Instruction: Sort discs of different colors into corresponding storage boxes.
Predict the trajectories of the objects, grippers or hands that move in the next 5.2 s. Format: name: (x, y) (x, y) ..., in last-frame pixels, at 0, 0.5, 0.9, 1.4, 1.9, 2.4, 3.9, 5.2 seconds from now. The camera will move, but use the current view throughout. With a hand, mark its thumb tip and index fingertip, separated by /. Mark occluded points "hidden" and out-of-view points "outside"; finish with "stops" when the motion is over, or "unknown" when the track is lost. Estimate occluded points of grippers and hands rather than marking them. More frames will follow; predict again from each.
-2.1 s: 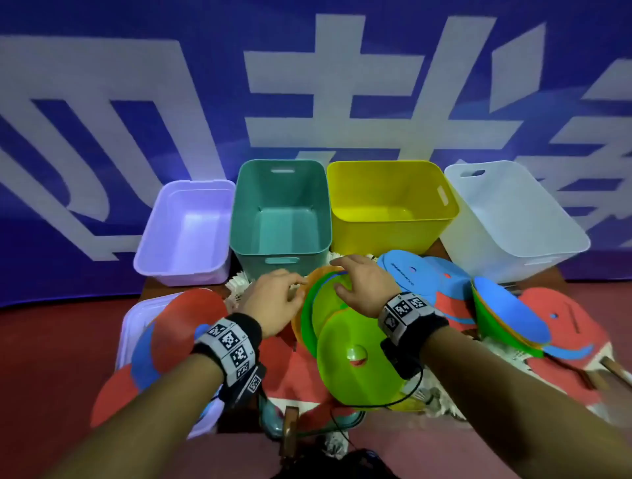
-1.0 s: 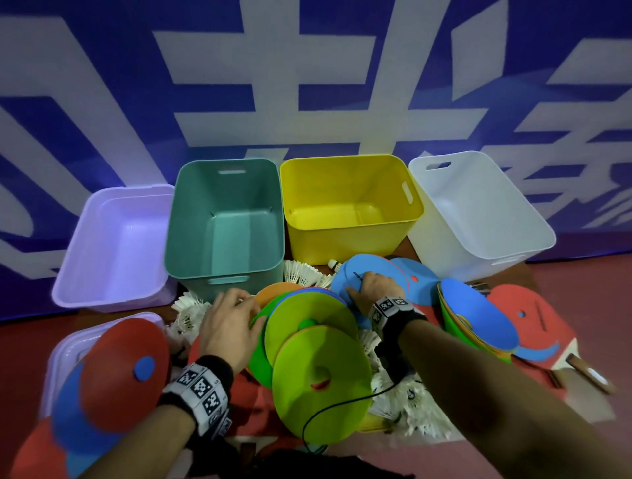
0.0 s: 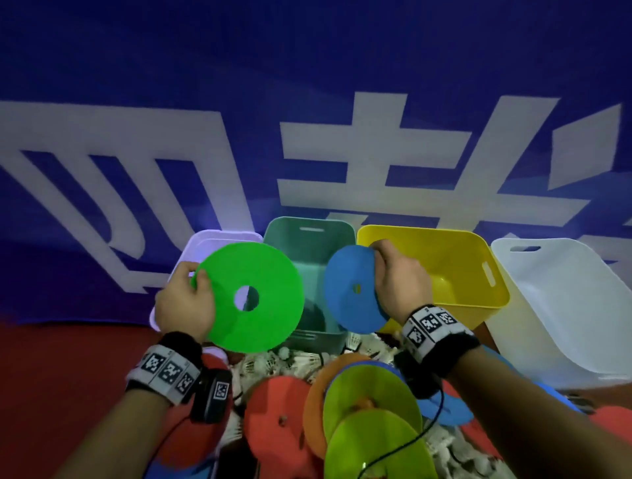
large green disc: (248, 297) (210, 272) (217, 270) (218, 274) (192, 271) stops
small blue disc: (357, 288) (311, 281) (301, 282) (299, 280) (309, 292) stops
large orange disc: (319, 400) (319, 400) (319, 400) (319, 400) (319, 400) (319, 400) (319, 312) (215, 261)
small red disc: (281, 420) (281, 420) (281, 420) (281, 420) (281, 420) (281, 420) (251, 362) hidden
left hand: (199, 272)/(199, 272) (178, 269)/(183, 245) (190, 268)/(193, 253) (212, 280)/(200, 267) (219, 275)/(221, 263) (240, 333)/(249, 325) (222, 334)/(225, 331) unknown
right hand: (376, 254)/(371, 250) (322, 261)/(319, 249) (311, 262)/(307, 250) (306, 263)/(310, 257) (306, 264)/(304, 267) (338, 300)/(333, 300) (354, 281)/(352, 273) (233, 235)/(228, 239)

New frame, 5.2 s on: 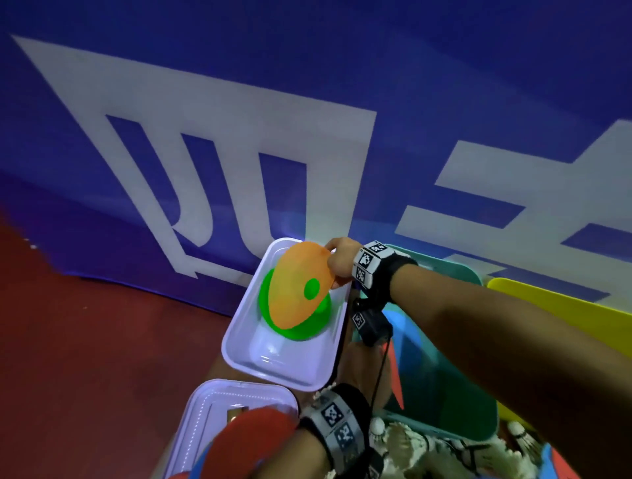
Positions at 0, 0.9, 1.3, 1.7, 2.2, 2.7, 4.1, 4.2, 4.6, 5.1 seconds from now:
large orange disc: (301, 285) (310, 309) stops
small red disc: hidden hidden (414, 371) (418, 383) stops
large yellow disc: outside outside outside outside outside outside (389, 460) (358, 419) (296, 317) (290, 298)
small red disc: outside outside outside outside outside outside (609, 465) (577, 436) (427, 349) (385, 355)
right hand: (335, 264)/(325, 265) (373, 258)/(366, 246) (452, 305)/(441, 288) (546, 457)/(529, 438) outside outside outside outside (460, 329)/(441, 313) (410, 328)/(382, 320)

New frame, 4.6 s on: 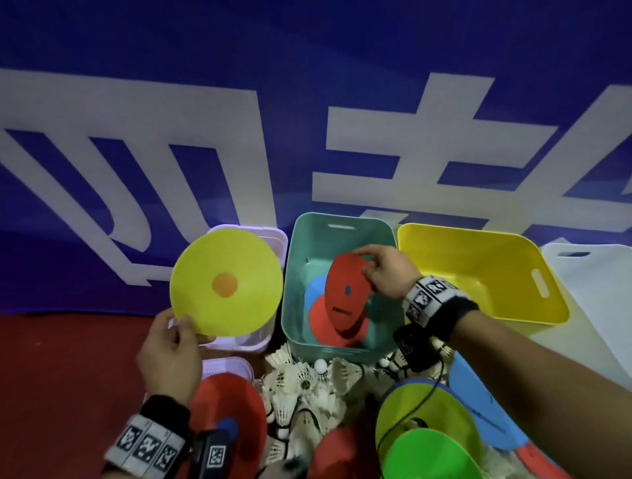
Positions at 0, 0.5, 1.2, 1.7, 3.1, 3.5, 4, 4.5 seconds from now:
large yellow disc: (226, 283) (226, 275) (242, 280) (235, 280) stops
small red disc: (348, 290) (324, 308) (334, 308) (353, 324) stops
large green disc: (431, 461) (431, 461) (431, 461) (431, 461) outside (429, 478) (361, 357) (232, 274)
small blue disc: (484, 405) (484, 405) (484, 405) (484, 405) (485, 389) (490, 390) (471, 309) (349, 285)
left hand: (183, 318)/(188, 313) (190, 291)/(194, 292) (228, 281)/(205, 265) (287, 378)/(286, 378) (393, 470)/(393, 466) (386, 445)/(380, 433) (311, 352)/(310, 357) (193, 288)/(197, 287)
right hand: (366, 266)/(351, 257) (338, 280)/(316, 279) (325, 282)/(319, 275) (416, 312)/(407, 303) (478, 404)/(506, 389) (508, 375)/(517, 363) (486, 274)/(481, 263) (364, 262)/(363, 255)

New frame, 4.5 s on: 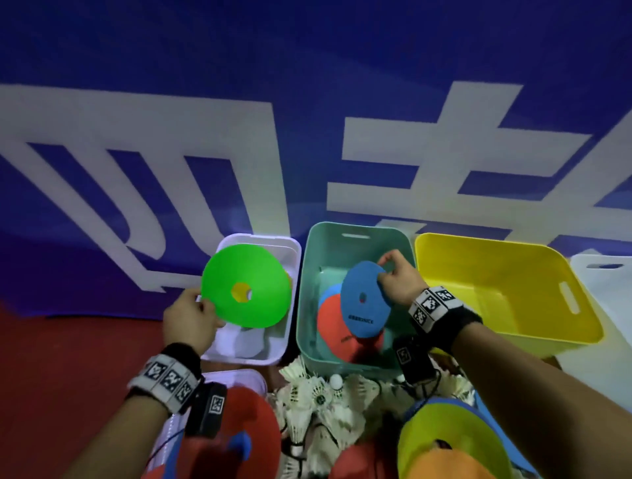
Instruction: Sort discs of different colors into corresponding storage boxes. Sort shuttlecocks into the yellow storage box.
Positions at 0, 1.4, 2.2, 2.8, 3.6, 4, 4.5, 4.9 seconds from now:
small blue disc: (364, 298) (340, 308) stops
white shuttlecock: hidden hidden (320, 441) (320, 441) (306, 423) (382, 352) (455, 280) (463, 286)
white shuttlecock: hidden hidden hidden (358, 399) (376, 392) (458, 306) (500, 287) (482, 296)
left hand: (206, 300)/(211, 299) (265, 334)/(271, 317) (316, 466)/(320, 446) outside/(313, 453) (299, 417)/(288, 435) (368, 351)/(367, 361) (448, 264)/(449, 265) (450, 275)/(454, 265)
right hand: (380, 275)/(379, 268) (393, 308)/(389, 309) (379, 440)/(367, 415) (371, 409)/(369, 403) (389, 410)/(388, 405) (470, 324)/(469, 323) (507, 292)/(507, 291) (495, 286)/(496, 282)

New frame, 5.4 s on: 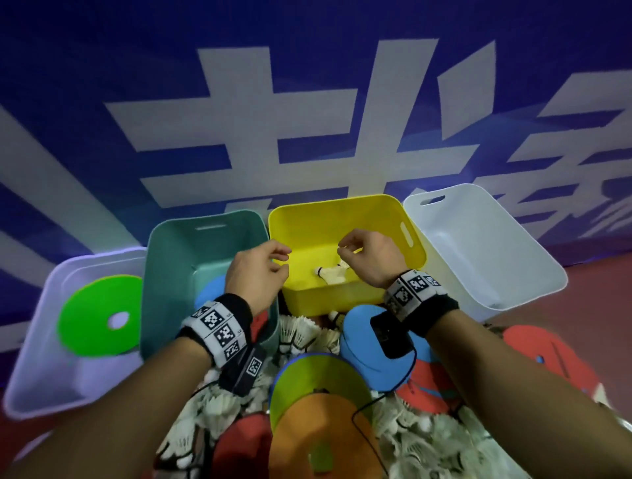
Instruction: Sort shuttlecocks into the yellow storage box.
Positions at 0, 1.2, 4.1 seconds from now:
large red disc: hidden outside (102, 315)
white shuttlecock: hidden (206, 423) (332, 267)
left hand: (285, 266)/(291, 255) outside (95, 332)/(81, 341)
right hand: (339, 249)/(340, 247) (190, 449)/(191, 428) (311, 253)/(315, 248)

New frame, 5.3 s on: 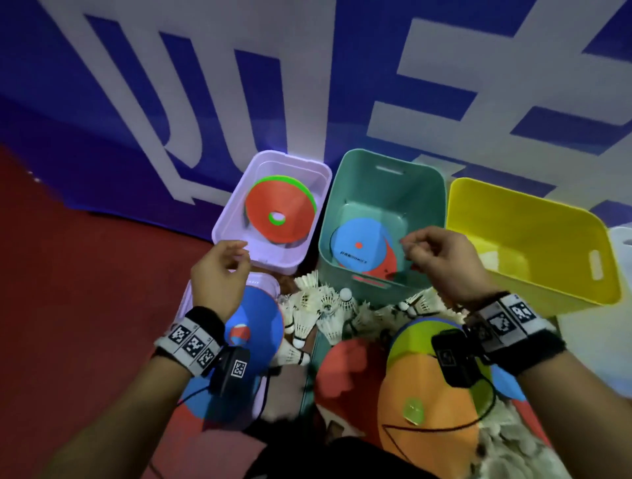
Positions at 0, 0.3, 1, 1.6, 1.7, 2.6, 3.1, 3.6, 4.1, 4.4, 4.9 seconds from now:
large blue disc: (252, 326) (235, 327) (242, 323) (278, 243) (291, 212) (286, 197) (289, 200) (287, 207) stops
frayed white shuttlecock: hidden hidden (327, 323) (368, 254) (400, 230) (458, 228) (451, 239) stops
left hand: (244, 259)/(247, 248) (267, 343)/(258, 330) (267, 346)/(265, 346) (269, 250)/(273, 246) (282, 220)/(284, 214) (290, 211)/(295, 208) (299, 211)/(298, 206) (292, 259)/(299, 249) (286, 354)/(286, 335) (281, 344)/(273, 327) (327, 327)/(326, 316)
right hand: (408, 250)/(403, 250) (350, 325)/(348, 320) (328, 319)/(333, 317) (375, 268)/(380, 270) (409, 246)/(415, 248) (457, 227)/(468, 232) (456, 221)/(463, 228) (418, 261)/(416, 266) (355, 363)/(345, 342) (353, 352)/(345, 346) (353, 367)/(341, 339)

